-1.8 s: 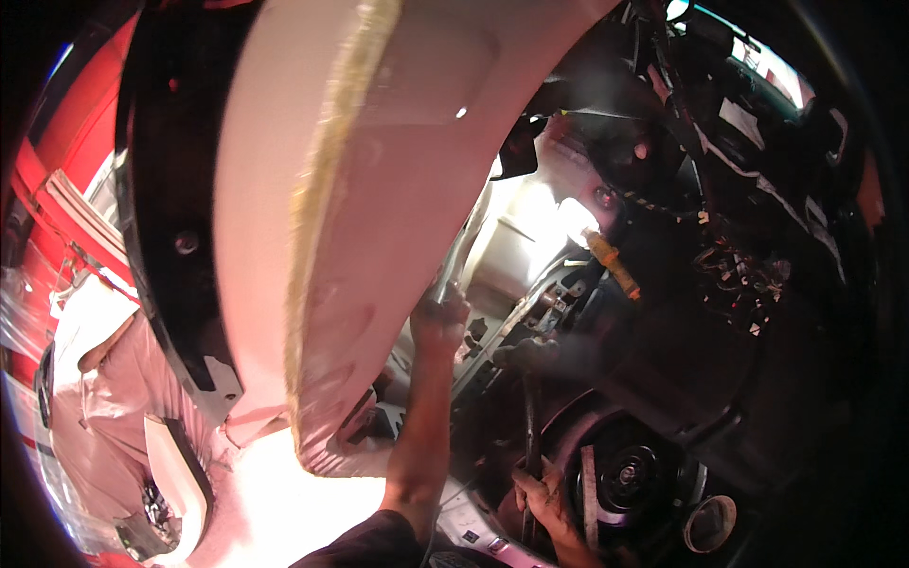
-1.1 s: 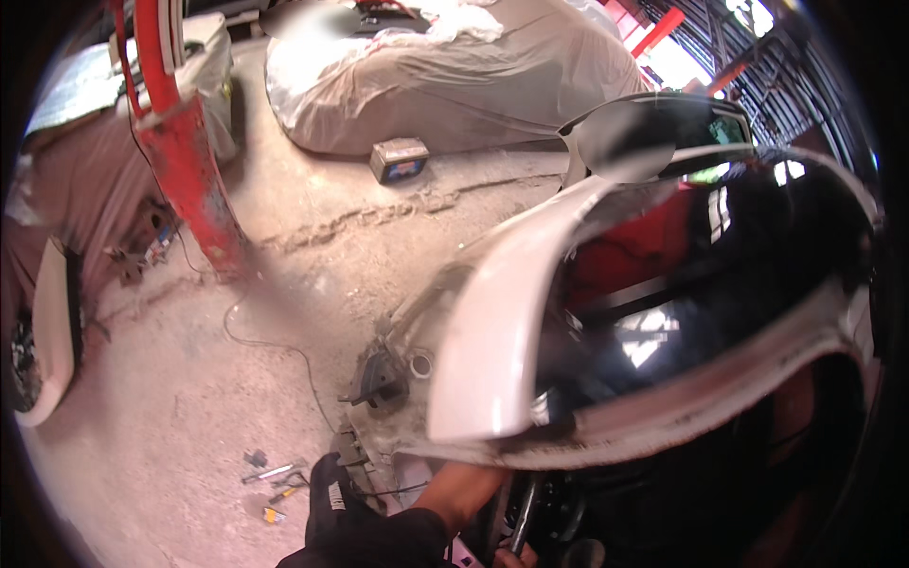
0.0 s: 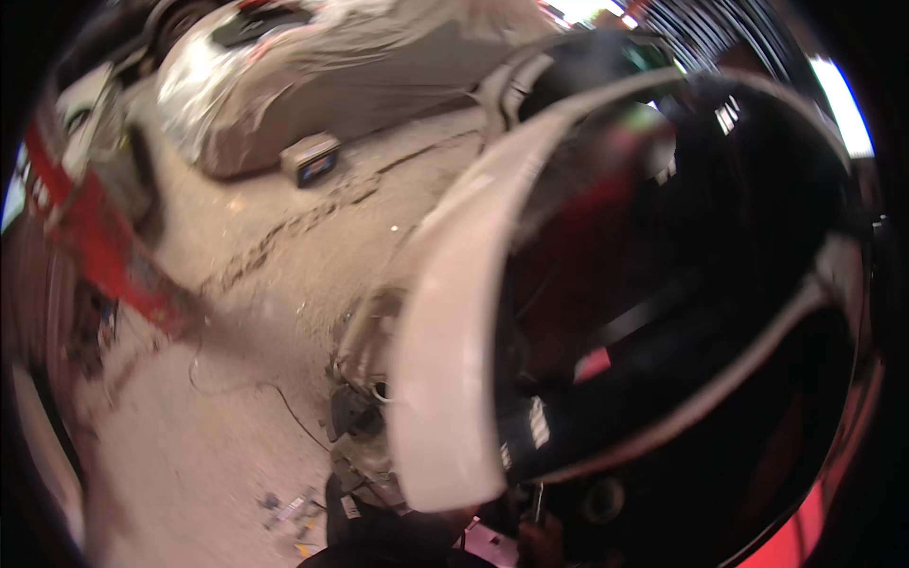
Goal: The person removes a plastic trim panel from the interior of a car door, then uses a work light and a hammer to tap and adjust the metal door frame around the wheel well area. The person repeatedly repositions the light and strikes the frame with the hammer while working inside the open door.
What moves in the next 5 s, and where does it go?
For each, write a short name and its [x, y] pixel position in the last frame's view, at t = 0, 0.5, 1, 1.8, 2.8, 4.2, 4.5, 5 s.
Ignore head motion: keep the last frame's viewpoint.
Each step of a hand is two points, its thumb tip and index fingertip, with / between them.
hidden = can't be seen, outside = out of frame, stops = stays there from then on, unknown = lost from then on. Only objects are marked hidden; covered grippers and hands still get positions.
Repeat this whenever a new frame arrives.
ball-peen hammer: [538, 504] [539, 463] [489, 377] [435, 364] [470, 372] stops
work light with orange handle: [627, 300] [627, 300] [627, 300] [627, 300] [598, 282] [598, 288] [594, 297] [597, 278]
left hand: [464, 283]/[478, 275] [476, 282]/[482, 262] [481, 284]/[489, 269] [479, 287]/[482, 277] [476, 292]/[480, 283] [479, 294]/[481, 291] [461, 289]/[468, 288] [482, 303]/[488, 301]
right hand: [525, 522]/[525, 521] [512, 506]/[510, 497] [460, 418]/[460, 410] [411, 392]/[418, 381] [563, 302]/[573, 294] [540, 304]/[553, 275] [541, 306]/[550, 279] [546, 307]/[560, 278]

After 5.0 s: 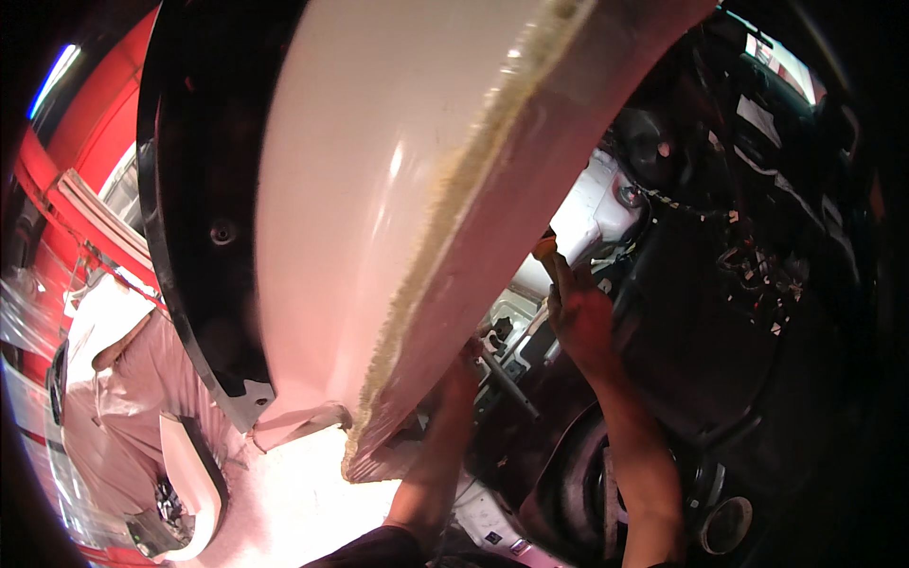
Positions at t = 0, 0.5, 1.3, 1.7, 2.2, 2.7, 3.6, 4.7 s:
work light with orange handle: [545, 246] [542, 240] [585, 248] [587, 246] [616, 251] [625, 257] [646, 301] [646, 301]
left hand: [424, 311]/[450, 306] [418, 346]/[446, 340] [438, 281]/[460, 285] [435, 280]/[458, 280] [439, 275]/[460, 276] [431, 277]/[461, 276] [448, 268]/[468, 271] [484, 280]/[469, 269]
right hand: [558, 296]/[559, 257] [554, 297]/[559, 254] [666, 282]/[626, 276] [628, 287]/[607, 285] [641, 281]/[623, 280] [627, 312]/[629, 305] [612, 345]/[622, 331] [522, 411]/[530, 392]

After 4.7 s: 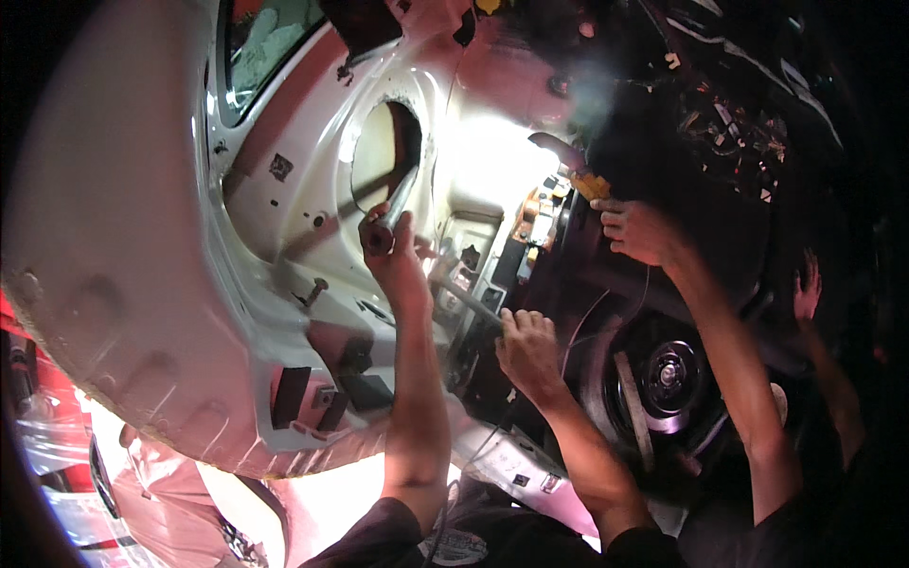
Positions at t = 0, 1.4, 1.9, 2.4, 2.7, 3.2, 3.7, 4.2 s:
ball-peen hammer: [477, 307] [495, 311] [525, 326] [537, 356] [520, 374] [582, 425] [559, 447] [568, 378]
left hand: [408, 216]/[392, 210] [393, 231]/[367, 207] [361, 238]/[353, 222] [371, 252]/[343, 237] [376, 251]/[343, 233] [369, 236]/[353, 228] [373, 235]/[356, 227] [378, 234]/[359, 226]
right hand: [506, 341]/[509, 319] [493, 354]/[488, 338] [523, 367]/[522, 358] [540, 399]/[540, 386] [525, 403]/[525, 391] [589, 459]/[596, 436] [570, 481]/[578, 463] [566, 405]/[569, 399]

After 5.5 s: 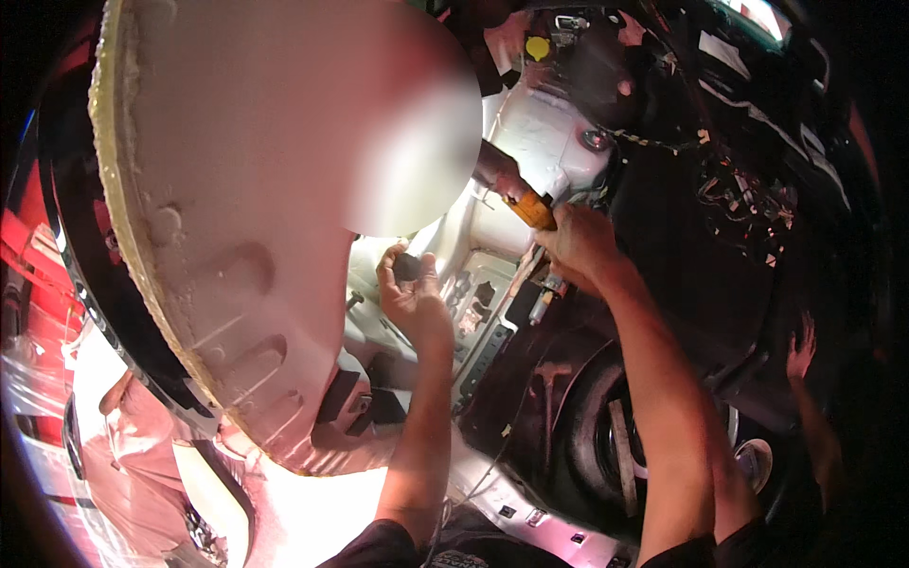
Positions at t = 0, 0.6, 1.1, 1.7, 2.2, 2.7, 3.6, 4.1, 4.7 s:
long steel bar: [419, 248] [419, 235] [420, 232] [415, 237] hidden hidden [427, 227] [422, 218] [433, 223]
work light with orange handle: [517, 195] [501, 300] [460, 322] [452, 333] [454, 318] [456, 326] [460, 334] stops
left hand: [427, 257]/[405, 246] [423, 247]/[399, 237] [422, 250]/[396, 243] [419, 254]/[395, 245] [425, 258]/[398, 250] [447, 273]/[423, 254] [424, 244]/[402, 226] [398, 214]/[388, 215] [428, 216]/[421, 219]
right hand: [541, 234]/[561, 221] [496, 316]/[516, 313] [462, 322]/[468, 333] [454, 350]/[464, 363] [435, 315]/[440, 314] [427, 237]/[418, 244] [415, 236]/[409, 226] [499, 289]/[493, 259] [536, 451]/[554, 432]

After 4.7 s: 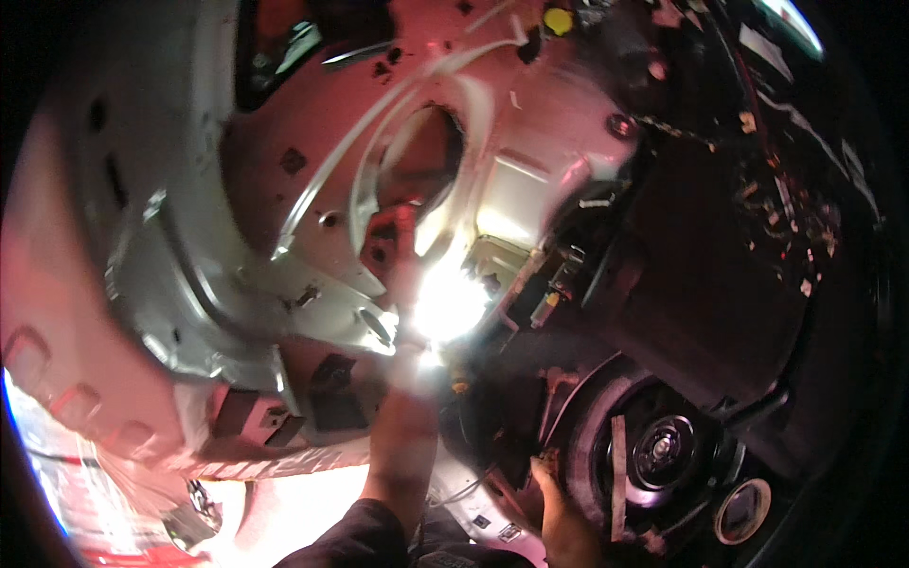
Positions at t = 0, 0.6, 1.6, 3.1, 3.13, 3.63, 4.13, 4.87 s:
ball-peen hammer: [547, 419] [585, 426] [533, 331] [594, 292] [597, 292] [465, 267] [517, 295] [464, 256]
long steel bar: [415, 216] [422, 204] [422, 200] [436, 199] [437, 198] [438, 199] [425, 202] [441, 191]
left hand: [407, 208]/[403, 211] [426, 212]/[408, 221] [408, 207]/[413, 226] [377, 188]/[395, 211] [375, 189]/[393, 212] [379, 184]/[392, 219] [377, 181]/[392, 208] [387, 175]/[400, 209]
right hand: [530, 457]/[552, 439] [570, 476]/[574, 474] [508, 381]/[514, 376] [537, 316]/[535, 311] [535, 314]/[533, 310] [430, 320]/[432, 321] [484, 350]/[491, 353] [441, 308]/[443, 308]

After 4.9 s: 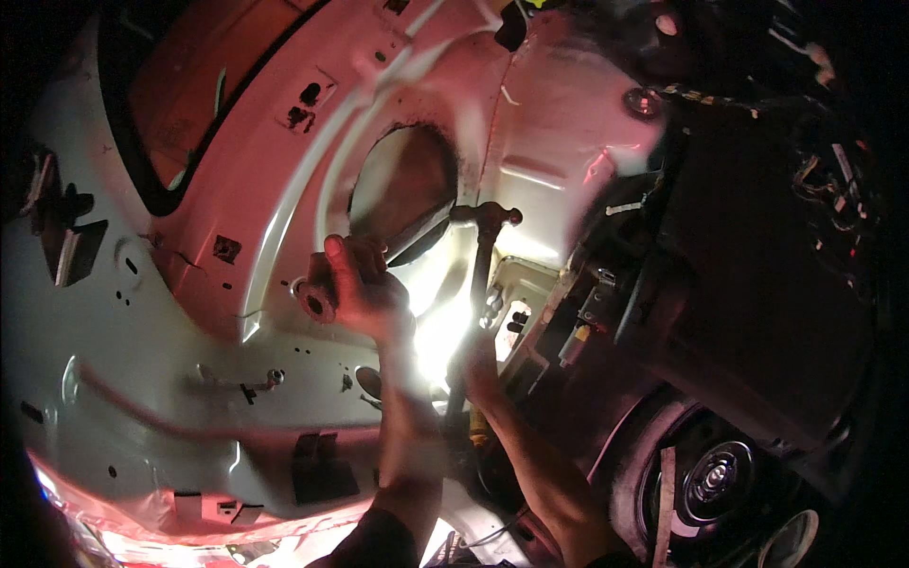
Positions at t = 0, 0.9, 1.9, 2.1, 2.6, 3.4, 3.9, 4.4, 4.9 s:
ball-peen hammer: [477, 291] [541, 336] [551, 378] [551, 377] [559, 373] [555, 386] [540, 360] [477, 310] [804, 407]
long steel bar: [398, 244] [378, 261] [357, 294] [359, 300] [350, 309] [364, 279] [360, 283] [363, 274] [373, 267]
left hand: [325, 242]/[353, 275] [313, 265]/[342, 270] [325, 270]/[356, 278] [329, 267]/[362, 276] [316, 293]/[351, 301] [336, 258]/[372, 271] [317, 275]/[355, 288] [311, 275]/[350, 291] [303, 267]/[337, 292]
right hand: [464, 346]/[466, 346] [506, 397]/[508, 391] [519, 436]/[529, 437] [520, 435]/[530, 436] [529, 432]/[539, 431] [525, 443]/[536, 445] [512, 421]/[522, 414] [475, 378]/[482, 366] [718, 395]/[725, 381]

